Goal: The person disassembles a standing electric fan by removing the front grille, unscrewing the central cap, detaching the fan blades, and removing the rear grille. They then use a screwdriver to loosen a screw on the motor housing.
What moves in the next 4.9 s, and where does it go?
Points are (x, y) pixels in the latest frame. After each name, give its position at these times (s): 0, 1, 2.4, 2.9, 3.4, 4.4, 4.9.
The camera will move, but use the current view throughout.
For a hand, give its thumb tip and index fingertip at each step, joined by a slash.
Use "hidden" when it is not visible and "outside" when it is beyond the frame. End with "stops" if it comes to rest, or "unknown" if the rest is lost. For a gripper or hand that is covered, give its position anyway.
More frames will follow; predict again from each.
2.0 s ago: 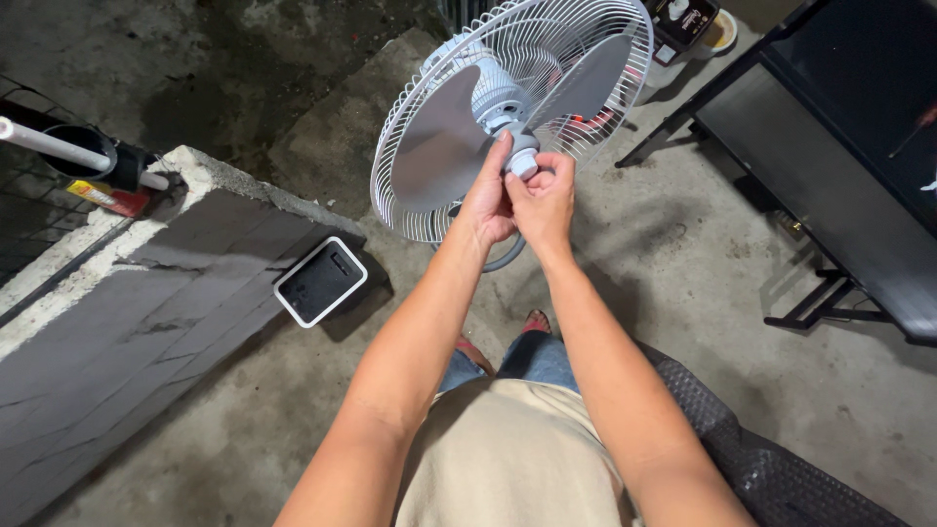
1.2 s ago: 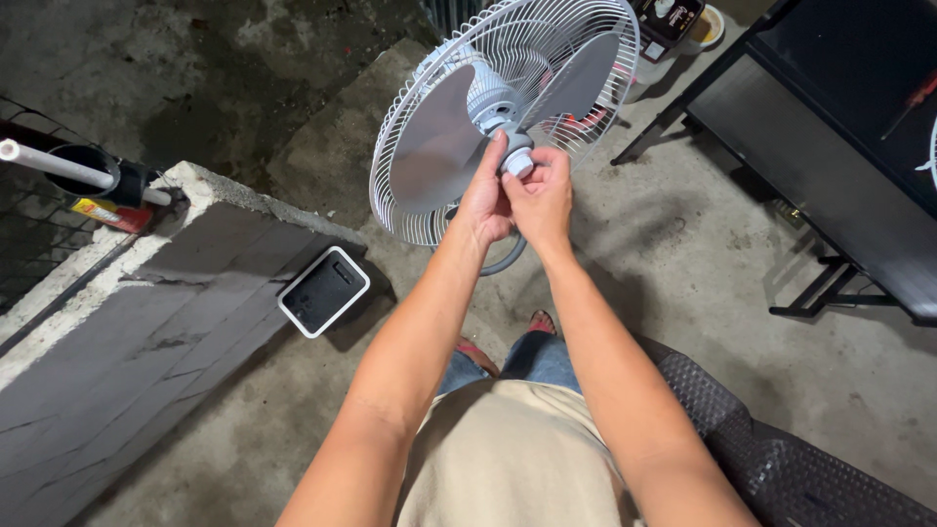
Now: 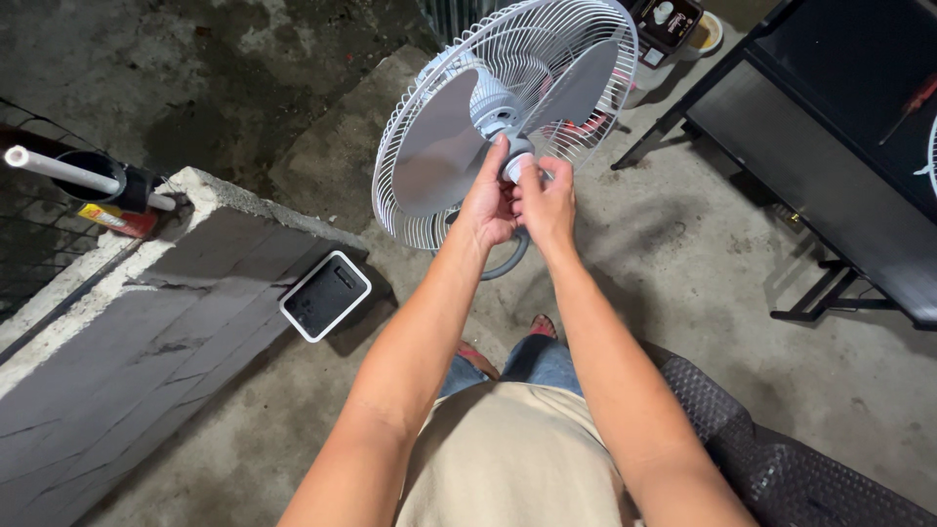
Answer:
small white blade cap: (518, 167) (517, 167) (520, 171) (521, 173) (537, 180) (771, 142) (842, 94)
left hand: (497, 137)/(526, 168) (495, 137)/(530, 164) (499, 136)/(524, 172) (498, 138)/(528, 174) (503, 149)/(539, 176) (760, 124)/(757, 139) (829, 82)/(817, 100)
right hand: (525, 162)/(538, 162) (509, 180)/(532, 165) (539, 158)/(526, 180) (533, 165)/(516, 189) (554, 167)/(535, 193) (848, 117)/(822, 137) (899, 71)/(912, 74)

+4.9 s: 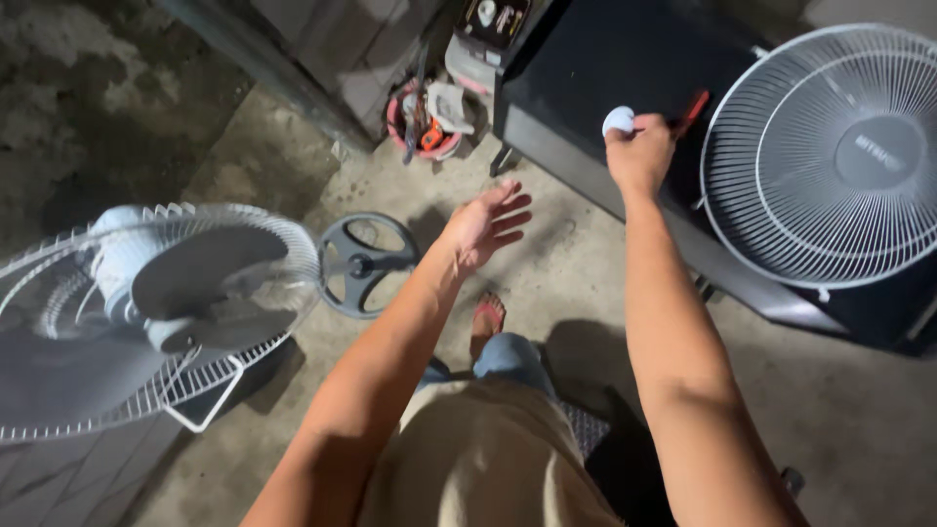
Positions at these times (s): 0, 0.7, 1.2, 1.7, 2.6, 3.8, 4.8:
left hand: (506, 181)/(522, 185) (493, 169)/(505, 172) (380, 213)/(395, 208) (236, 335)/(247, 325) (204, 350)/(190, 335) (201, 336)/(202, 323) (197, 334)/(185, 317)
right hand: (614, 127)/(629, 126) (580, 131)/(609, 119) (409, 185)/(420, 175) (260, 303)/(271, 290) (218, 336)/(215, 305) (214, 324)/(211, 304) (217, 312)/(212, 290)

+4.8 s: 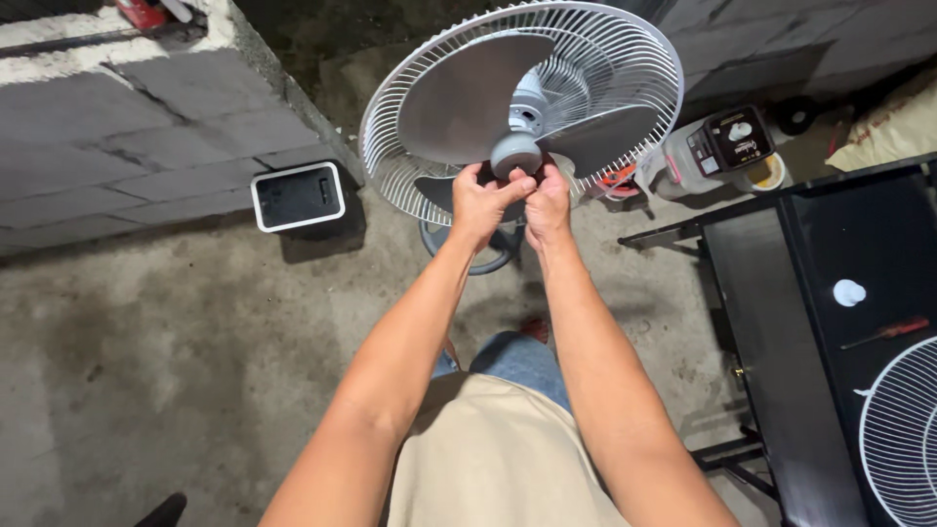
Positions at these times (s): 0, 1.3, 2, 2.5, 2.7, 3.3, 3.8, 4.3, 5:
gray three-blade fan propeller: (515, 157) (523, 187) (514, 173) (516, 174) (518, 175) (517, 176) (503, 166) (519, 168) (521, 183)
left hand: (529, 183)/(512, 159) (524, 215)/(511, 166) (486, 200)/(486, 197) (482, 168)/(477, 173) (476, 155)/(472, 162) (483, 173)/(474, 177) (467, 234)/(470, 228) (493, 157)/(507, 139) (514, 147)/(524, 135)
right hand: (515, 174)/(523, 154) (520, 197)/(531, 174) (496, 168)/(519, 163) (501, 167)/(507, 172) (501, 170)/(513, 170) (500, 177)/(521, 164) (481, 160)/(530, 154) (480, 160)/(523, 156) (488, 176)/(520, 170)

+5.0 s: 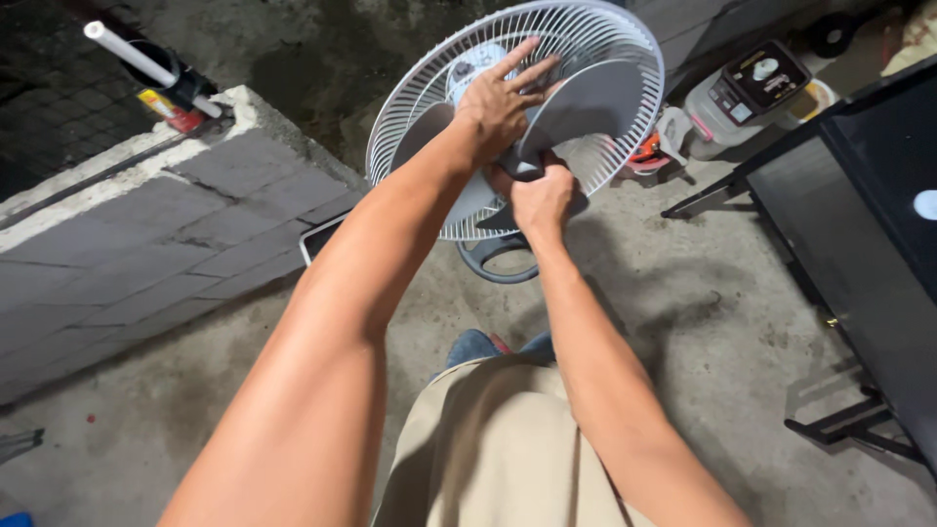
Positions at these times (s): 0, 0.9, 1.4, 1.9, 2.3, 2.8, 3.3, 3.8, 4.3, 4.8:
gray three-blade fan propeller: (521, 161) (525, 188) (611, 187) (759, 180) (907, 143) outside outside outside outside outside
left hand: (509, 135)/(516, 122) (506, 151)/(494, 151) (611, 223)/(617, 211) (754, 255)/(735, 216) outside outside outside outside outside outside
right hand: (490, 167)/(519, 152) (496, 209)/(528, 187) (594, 198)/(634, 176) (767, 172)/(811, 177) outside outside outside outside outside outside

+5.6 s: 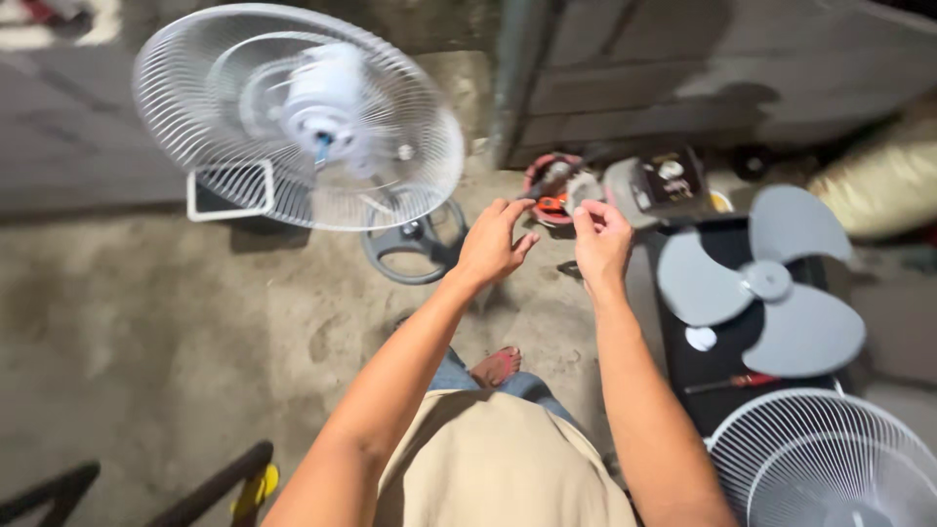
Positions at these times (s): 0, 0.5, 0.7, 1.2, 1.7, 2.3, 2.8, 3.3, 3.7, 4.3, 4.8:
round rear grille lock nut: (324, 136) (324, 136) (324, 136) (324, 136) (324, 136) (304, 125) (289, 121) (297, 120) (292, 118) stops
left hand: (535, 239)/(531, 202) (356, 227)/(348, 202) (301, 220)/(295, 196) (250, 198)/(242, 173) (236, 166)/(229, 143) (216, 149)/(211, 125) (158, 111)/(145, 79) (152, 39)/outside (156, 20)/outside (169, 8)/outside (178, 11)/(178, 3)
right hand: (579, 210)/(583, 204) (387, 193)/(392, 187) (336, 188)/(346, 185) (316, 158)/(322, 173) (318, 132)/(323, 155) (302, 116)/(317, 139) (284, 110)/(312, 130) (286, 110)/(321, 129) (282, 107)/(320, 125) (291, 111)/(296, 122) (285, 113)/(293, 122)

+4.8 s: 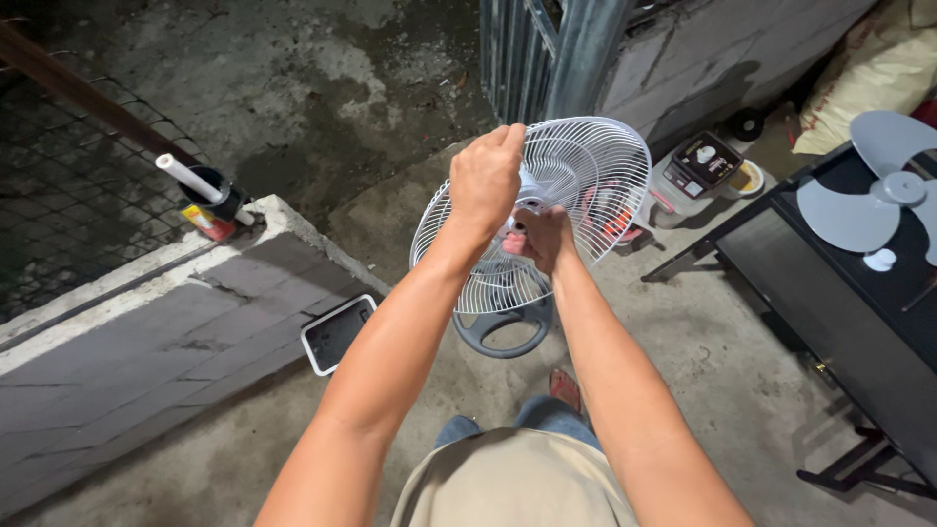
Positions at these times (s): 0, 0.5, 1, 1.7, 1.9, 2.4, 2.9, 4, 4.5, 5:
right hand: (515, 213)/(517, 219) (522, 207)/(524, 229) (512, 209)/(534, 216) (524, 204)/(520, 224) (511, 219)/(534, 213) (524, 204)/(528, 219) (506, 233)/(527, 211) (517, 209)/(537, 218) (516, 217)/(538, 210) (514, 215)/(542, 211)

